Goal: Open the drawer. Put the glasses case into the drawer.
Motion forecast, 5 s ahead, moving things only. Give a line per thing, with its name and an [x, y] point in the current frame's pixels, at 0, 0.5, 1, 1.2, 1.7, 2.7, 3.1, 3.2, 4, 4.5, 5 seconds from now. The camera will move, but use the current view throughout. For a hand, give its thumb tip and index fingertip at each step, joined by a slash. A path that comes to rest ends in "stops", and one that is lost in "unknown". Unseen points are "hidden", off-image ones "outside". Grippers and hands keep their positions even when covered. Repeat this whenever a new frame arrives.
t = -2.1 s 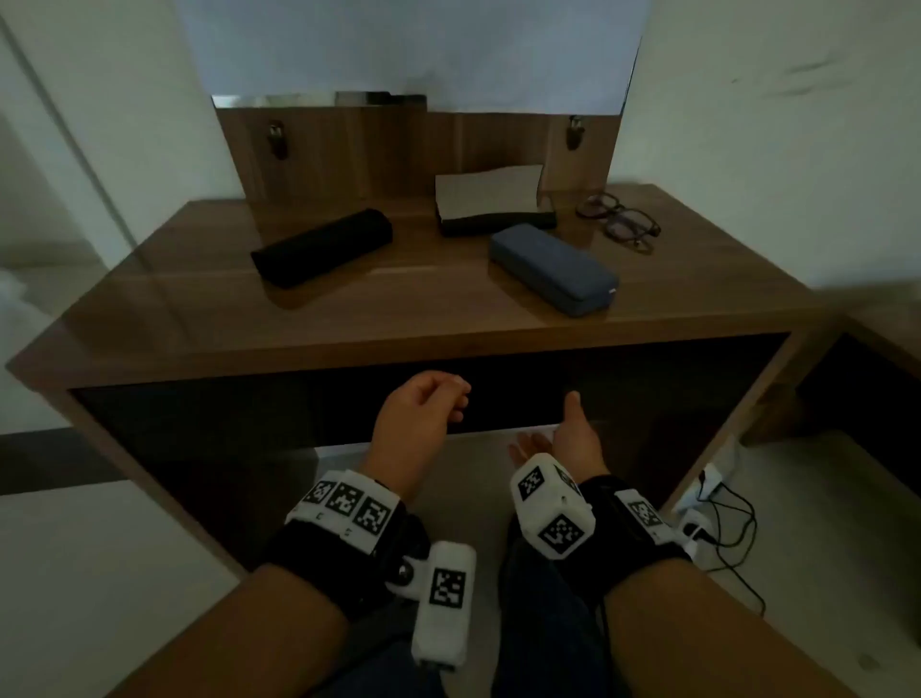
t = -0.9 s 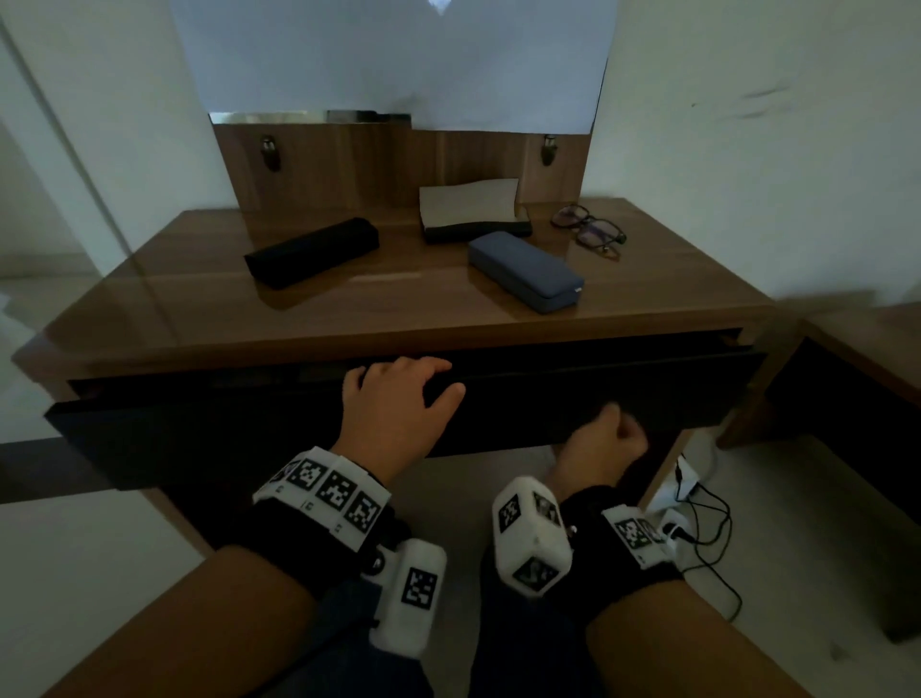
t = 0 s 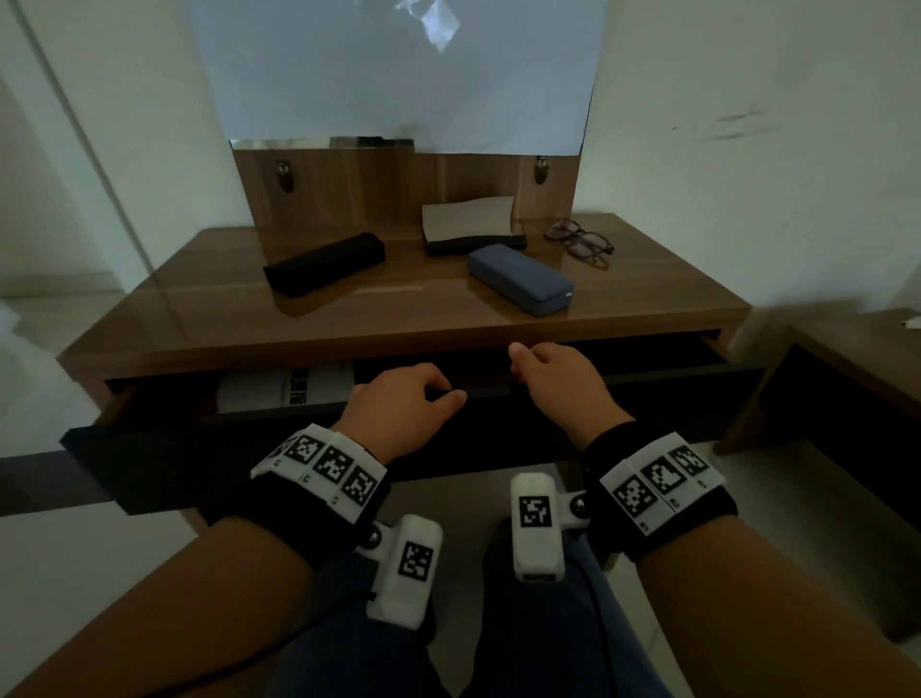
wooden drawer with black front: [446, 429] [443, 452] [446, 465] [446, 468] [456, 504] stops
blue-grey glasses case: [520, 278] [520, 278] [520, 278] [520, 278] [520, 278] [515, 272] [508, 283] [511, 287] [502, 374] [499, 390] [488, 386]
left hand: [465, 390]/[450, 393] [473, 410]/[451, 424] [476, 423]/[455, 436] [475, 424]/[456, 438] [484, 279]/[472, 277] [486, 241]/[472, 250] [482, 255]/[461, 267] [479, 252]/[462, 275] [465, 350]/[449, 369] [464, 375]/[441, 387] [457, 373]/[434, 384]
right hand: [514, 338]/[511, 375] [518, 348]/[517, 393] [517, 373]/[526, 412] [515, 376]/[529, 411] [518, 287]/[568, 268] [510, 302]/[545, 282] [524, 301]/[539, 293] [527, 299]/[538, 298] [553, 377]/[540, 371] [538, 411]/[531, 374] [519, 388]/[533, 396]

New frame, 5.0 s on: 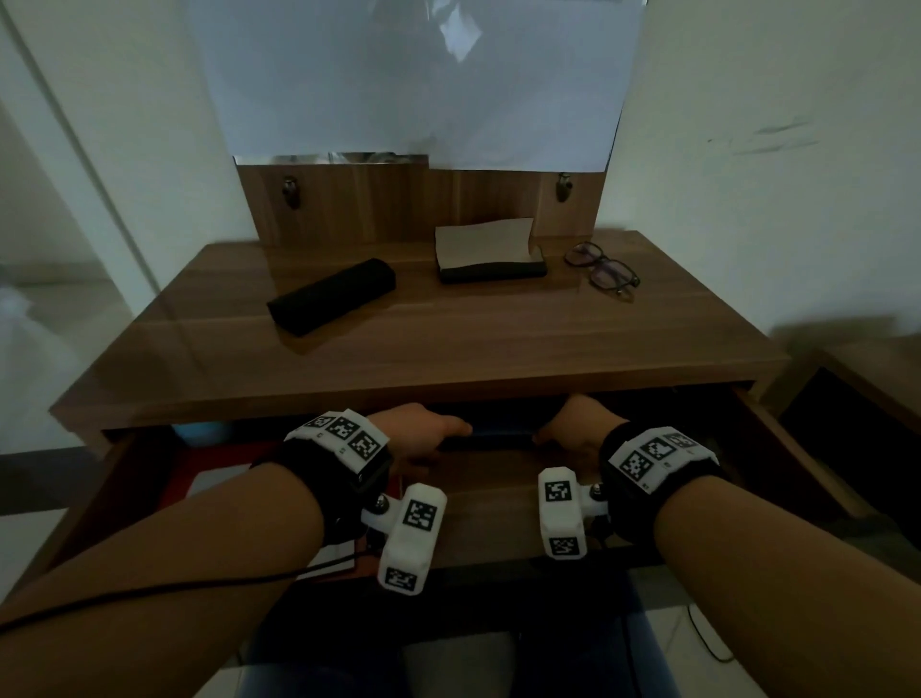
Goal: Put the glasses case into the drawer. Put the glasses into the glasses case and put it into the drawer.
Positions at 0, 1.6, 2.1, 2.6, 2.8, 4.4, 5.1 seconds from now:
black folding glasses case with beige lining: [489, 252] [489, 252] [488, 251] [487, 255] [483, 260] [482, 274] [479, 278]
thin-framed glasses: [602, 266] [602, 266] [602, 266] [602, 266] [602, 266] [573, 266] [520, 216]
left hand: [470, 424]/[444, 429] [442, 249]/[436, 253] [449, 277]/[433, 257] [443, 236]/[432, 250] [433, 236]/[427, 250] [420, 247]/[423, 248] [414, 236]/[419, 242]
right hand: [534, 440]/[548, 447] [519, 265]/[520, 267] [530, 251]/[531, 252] [522, 255]/[524, 265] [520, 255]/[525, 265] [586, 256]/[587, 266] [525, 207]/[527, 212]

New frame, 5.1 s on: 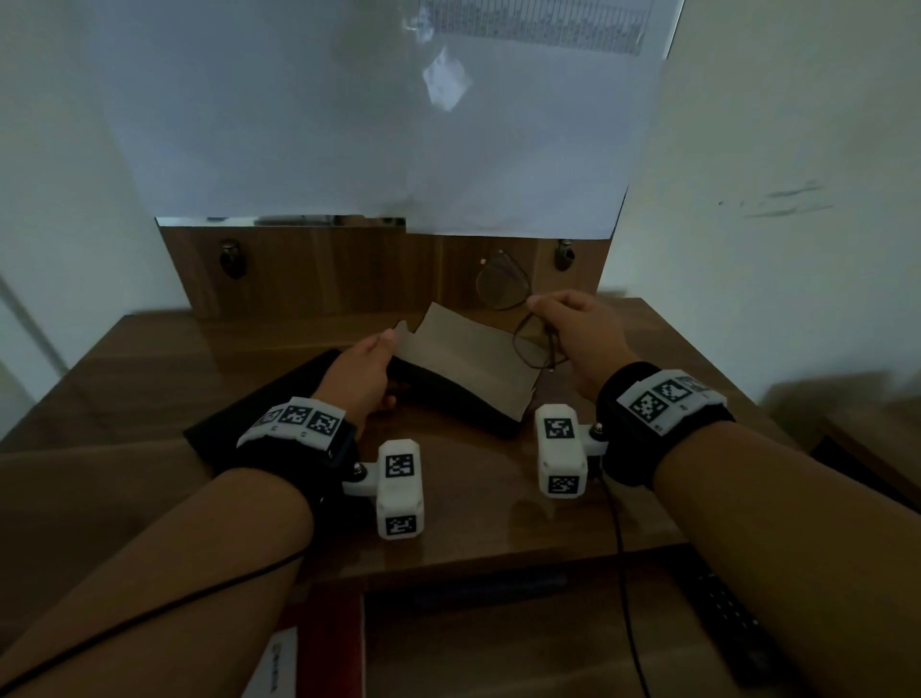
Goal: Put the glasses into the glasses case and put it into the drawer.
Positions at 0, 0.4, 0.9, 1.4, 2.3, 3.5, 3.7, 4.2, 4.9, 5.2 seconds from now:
black folding glasses case with beige lining: [466, 370] [459, 373] [452, 373] [452, 378] [456, 322] [473, 356] [481, 368] [490, 367] [511, 367] [512, 377]
thin-framed glasses: [521, 309] [471, 334] [455, 362] [442, 373] [452, 320] [473, 359] [480, 362] hidden hidden hidden
left hand: [387, 327]/[393, 327] [388, 331]/[393, 331] [392, 337]/[393, 339] [394, 327]/[396, 344] [372, 317]/[389, 320] [396, 330]/[414, 331] [426, 335]/[441, 336] [462, 386]/[453, 343] [451, 374]/[429, 373] [449, 413]/[435, 388]
right hand: [526, 298]/[530, 307] [480, 319]/[483, 325] [463, 350]/[466, 356] [453, 366]/[459, 369] [493, 323]/[486, 323] [523, 341]/[501, 333] [545, 326]/[494, 335] [521, 335]/[499, 338] [524, 351]/[536, 330] [548, 351]/[549, 334]

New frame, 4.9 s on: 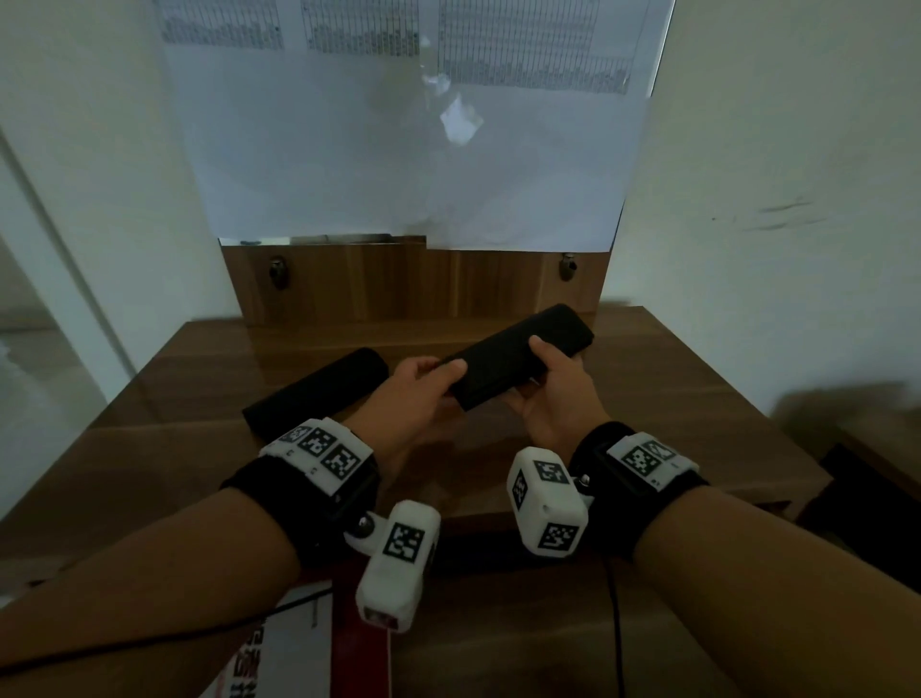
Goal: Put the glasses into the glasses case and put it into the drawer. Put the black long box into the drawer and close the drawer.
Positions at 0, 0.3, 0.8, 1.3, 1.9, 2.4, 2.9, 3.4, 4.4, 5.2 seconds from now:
black folding glasses case with beige lining: [515, 355] [515, 361] [511, 434] [521, 565] [515, 614] [508, 632] stops
long black box: [317, 393] [317, 393] [317, 393] [317, 393] [317, 393] [317, 393] [317, 393] [317, 393] [323, 390] [448, 418]
left hand: [464, 359]/[446, 362] [462, 391]/[451, 373] [431, 438]/[430, 425] [429, 555]/[428, 554] [457, 603]/[434, 594] [452, 609]/[427, 604] [449, 594]/[429, 606] [397, 430]/[395, 442] [325, 419]/[298, 394] [422, 456]/[414, 403]
right hand: [526, 342]/[538, 327] [545, 340]/[548, 329] [589, 393]/[580, 397] [584, 518]/[592, 553] [564, 583]/[584, 599] [546, 602]/[568, 616] [534, 569]/[560, 581] [431, 420]/[437, 444] [372, 375]/[388, 372] [481, 386]/[483, 386]

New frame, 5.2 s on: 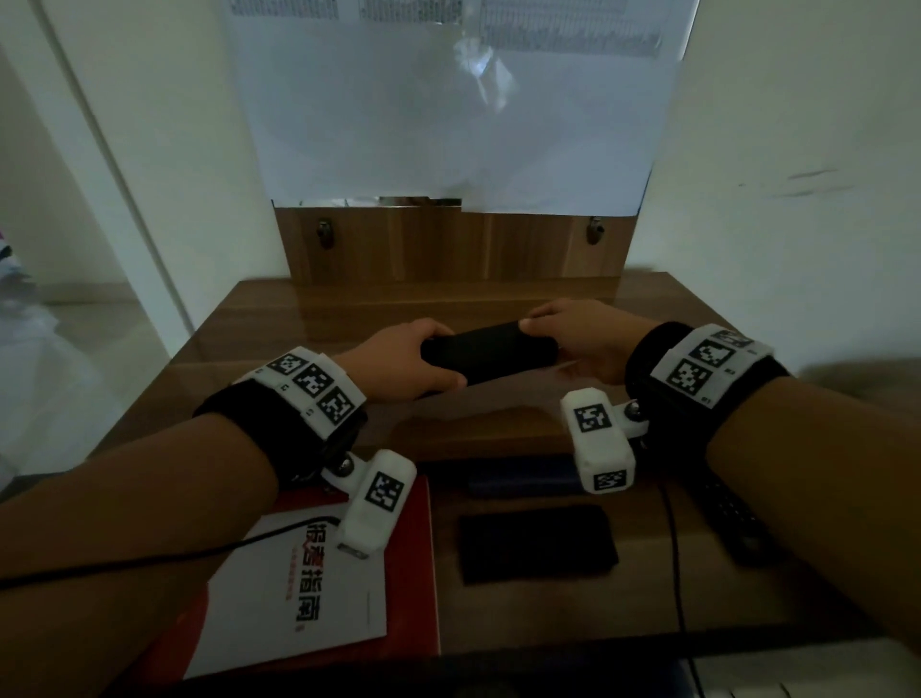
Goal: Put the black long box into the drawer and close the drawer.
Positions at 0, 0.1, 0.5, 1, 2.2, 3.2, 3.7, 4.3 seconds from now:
wooden drawer with black front: [453, 597] [453, 597] [453, 597] [453, 597] [453, 597] [482, 589] [484, 547] [481, 500]
long black box: [486, 353] [502, 366] [537, 438] [541, 563] [547, 601] hidden hidden hidden
left hand: [465, 381]/[455, 340] [478, 392]/[468, 351] [513, 458]/[476, 431] [515, 592]/[483, 528] [545, 597]/[509, 575] [539, 631]/[529, 614] [527, 578]/[518, 515] [498, 493]/[478, 420]
right hand: [518, 322]/[518, 327] [543, 341]/[537, 341] [595, 407]/[601, 416] [596, 532]/[595, 532] [561, 564]/[574, 553] [550, 651]/[555, 624] [538, 584]/[542, 530] [520, 497]/[542, 423]

